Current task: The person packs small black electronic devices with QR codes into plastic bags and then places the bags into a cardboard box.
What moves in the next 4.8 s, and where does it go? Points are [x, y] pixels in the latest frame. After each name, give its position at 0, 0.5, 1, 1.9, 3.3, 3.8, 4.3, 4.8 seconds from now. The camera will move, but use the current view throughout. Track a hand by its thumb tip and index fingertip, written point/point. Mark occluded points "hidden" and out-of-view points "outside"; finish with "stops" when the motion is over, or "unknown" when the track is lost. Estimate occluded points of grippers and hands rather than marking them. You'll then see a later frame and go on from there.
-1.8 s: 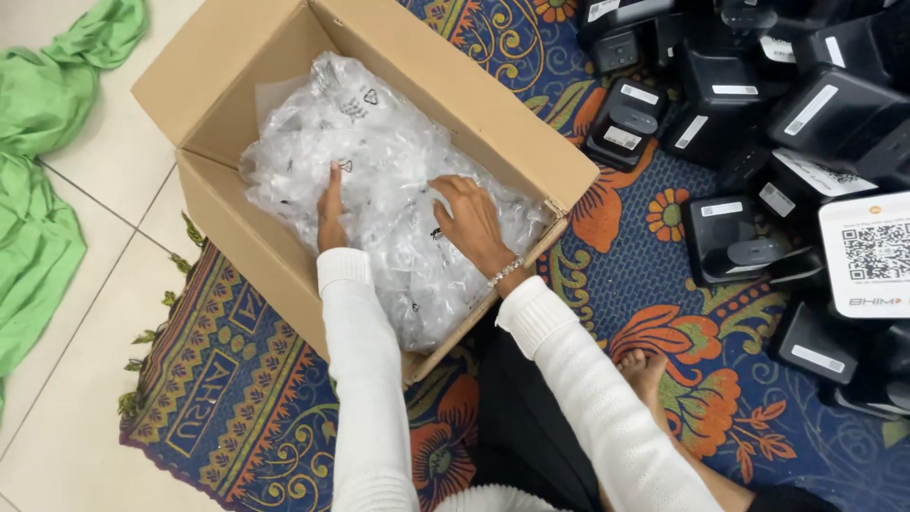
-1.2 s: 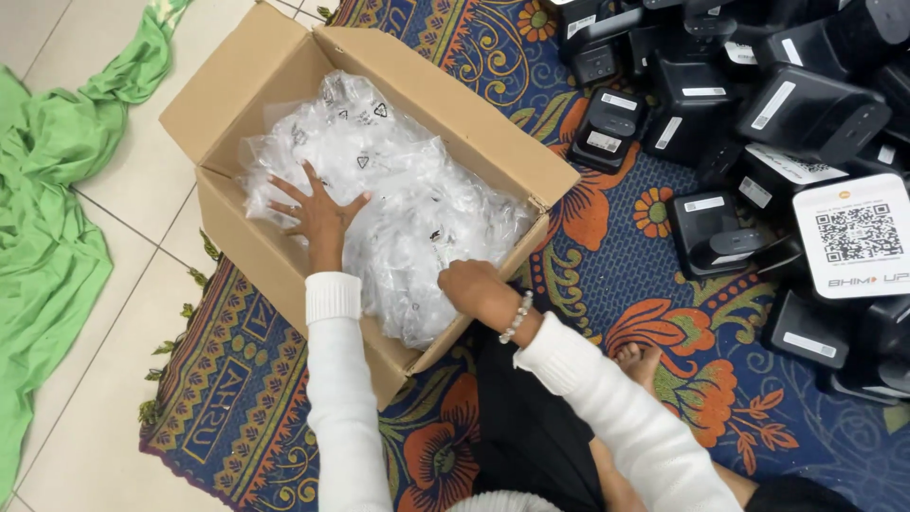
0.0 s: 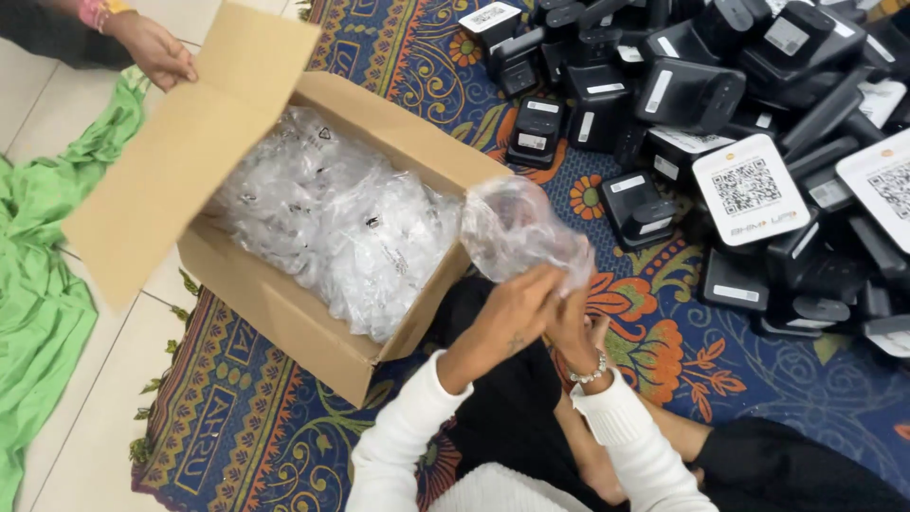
clear plastic bag: [523, 235] [667, 360] [713, 361] [660, 312] [693, 322] [697, 328] [697, 318] [721, 314]
left hand: [557, 297]/[560, 279] [631, 370]/[626, 292] [679, 329]/[671, 329] [599, 272]/[599, 264] [639, 315]/[637, 314] [627, 290]/[621, 284] [633, 290]/[627, 283] [785, 353]/[785, 308]
right hand: [534, 281]/[570, 247] [687, 350]/[694, 341] [788, 362]/[766, 359] [750, 363]/[761, 347] [767, 350]/[767, 340] [784, 375]/[793, 367] [769, 380]/[807, 364] [769, 353]/[826, 337]

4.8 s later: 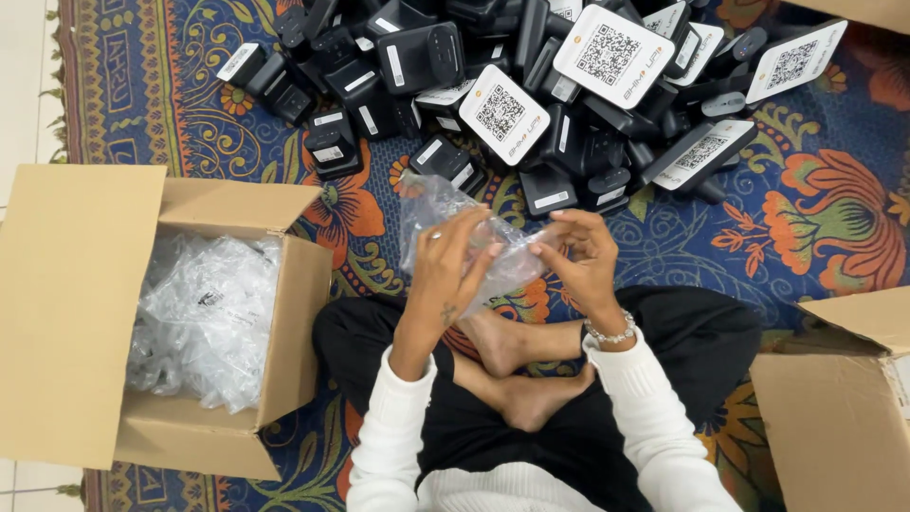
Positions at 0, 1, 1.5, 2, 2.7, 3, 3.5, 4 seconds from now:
clear plastic bag: [466, 239] [434, 280] [467, 265] [526, 274] [515, 280] [517, 291] [520, 302] [519, 300]
left hand: [496, 248]/[484, 213] [401, 208]/[413, 194] [380, 213]/[391, 199] [407, 241]/[415, 236] [441, 276]/[428, 257] [458, 305]/[442, 266] [447, 289]/[458, 258] [457, 277]/[453, 260]
right hand: [536, 249]/[560, 215] [513, 289]/[507, 261] [536, 255]/[545, 245] [622, 243]/[628, 235] [601, 281]/[605, 274] [596, 286]/[601, 285] [607, 292]/[605, 292] [599, 283]/[597, 276]

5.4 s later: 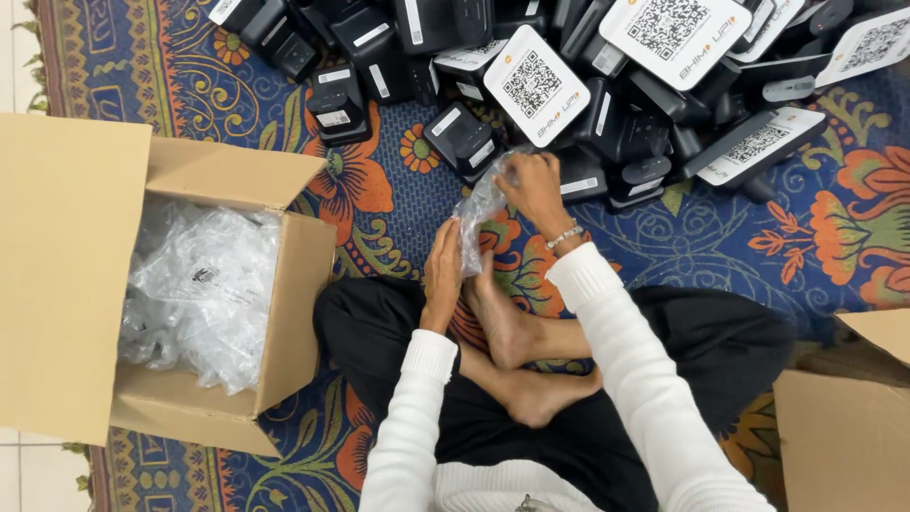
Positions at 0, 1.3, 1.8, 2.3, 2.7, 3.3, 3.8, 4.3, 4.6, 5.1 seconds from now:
clear plastic bag: [483, 206] [405, 275] [446, 248] [491, 248] [528, 240] [517, 243] [519, 249] [519, 255] [511, 249] [502, 227]
left hand: [454, 242]/[456, 221] [467, 249]/[454, 216] [464, 244]/[463, 213] [451, 241]/[445, 226] [454, 235]/[442, 213] [440, 258]/[436, 257] [433, 244]/[428, 245] [443, 267]/[442, 263] [426, 262]/[430, 246] [405, 260]/[397, 238]
right hand: [495, 180]/[508, 171] [528, 341]/[547, 291] [462, 340]/[434, 315] [551, 283]/[552, 273] [598, 289]/[602, 283] [590, 292]/[587, 288] [609, 284]/[609, 281] [594, 302]/[593, 289] [579, 294]/[577, 289] [582, 268]/[572, 267]

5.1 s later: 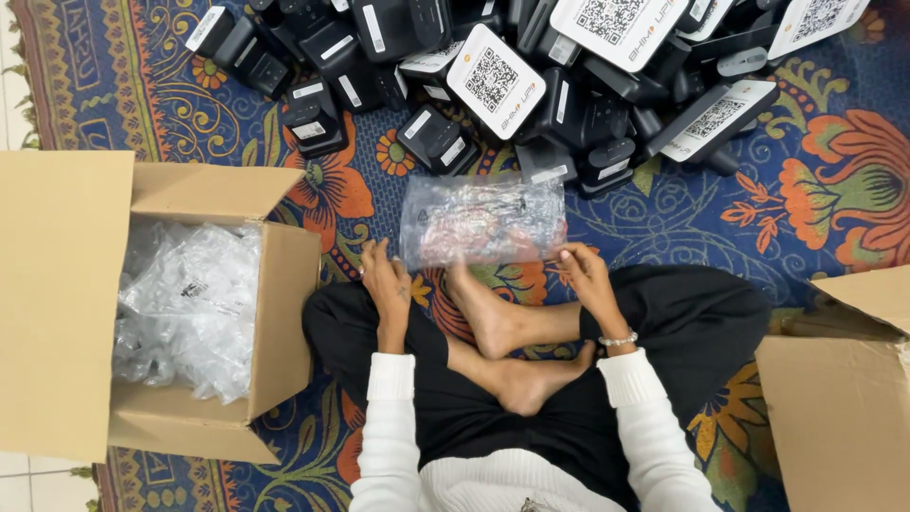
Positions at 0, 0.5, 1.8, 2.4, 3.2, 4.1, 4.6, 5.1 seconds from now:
clear plastic bag: [483, 220] [436, 238] [399, 202] [383, 213] [423, 227] [433, 199] [455, 200] [503, 247]
black device with white QR code face: [495, 81] [495, 81] [489, 73] [500, 117] [534, 267] [540, 245] [516, 246] [497, 243]
left hand: [392, 260]/[382, 239] [518, 243]/[497, 219] [466, 240]/[458, 210] [457, 239]/[449, 198] [483, 262]/[495, 212] [486, 259]/[489, 206] [530, 288]/[545, 251] [580, 328]/[586, 281]
right hand: [565, 252]/[555, 253] [520, 274]/[519, 256] [505, 81]/[504, 63] [500, 110]/[505, 68] [560, 252]/[546, 248] [561, 255]/[565, 228] [544, 271]/[555, 237] [537, 287]/[556, 265]

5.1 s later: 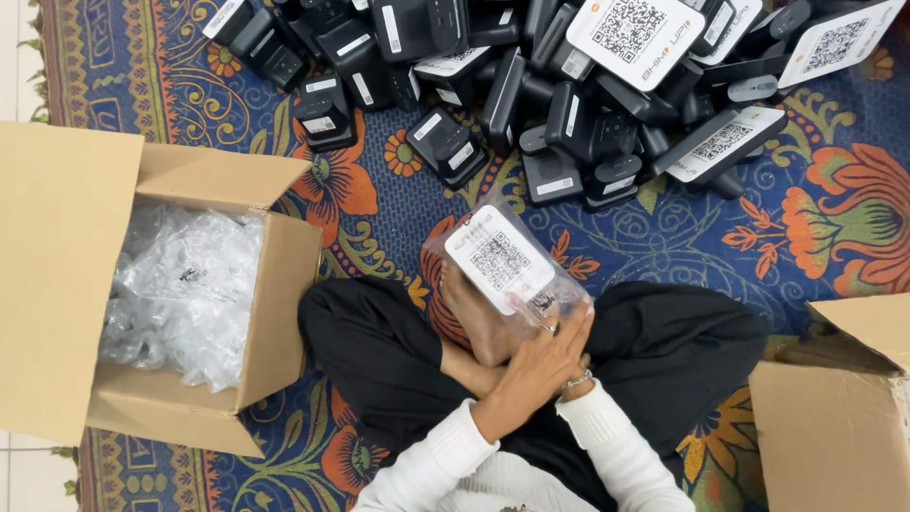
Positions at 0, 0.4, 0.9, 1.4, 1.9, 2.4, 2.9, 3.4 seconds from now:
clear plastic bag: [505, 266] [531, 269] [516, 250] [515, 258] [515, 252] [508, 264] [505, 270] [540, 298]
black device with white QR code face: [499, 259] [524, 248] [513, 240] [517, 243] [512, 253] [508, 264] [511, 270] [534, 302]
left hand: [577, 355]/[586, 309] [573, 366]/[583, 328] [515, 307]/[519, 287] [472, 285]/[470, 277] [476, 261]/[476, 259] [476, 264]/[504, 232] [505, 318]/[503, 276] [516, 381]/[529, 353]
right hand: [537, 307]/[557, 286] [541, 299]/[562, 281] [529, 292]/[546, 255] [573, 283]/[579, 266] [553, 258]/[566, 254] [551, 278]/[524, 260] [535, 304]/[547, 284] [545, 337]/[579, 323]

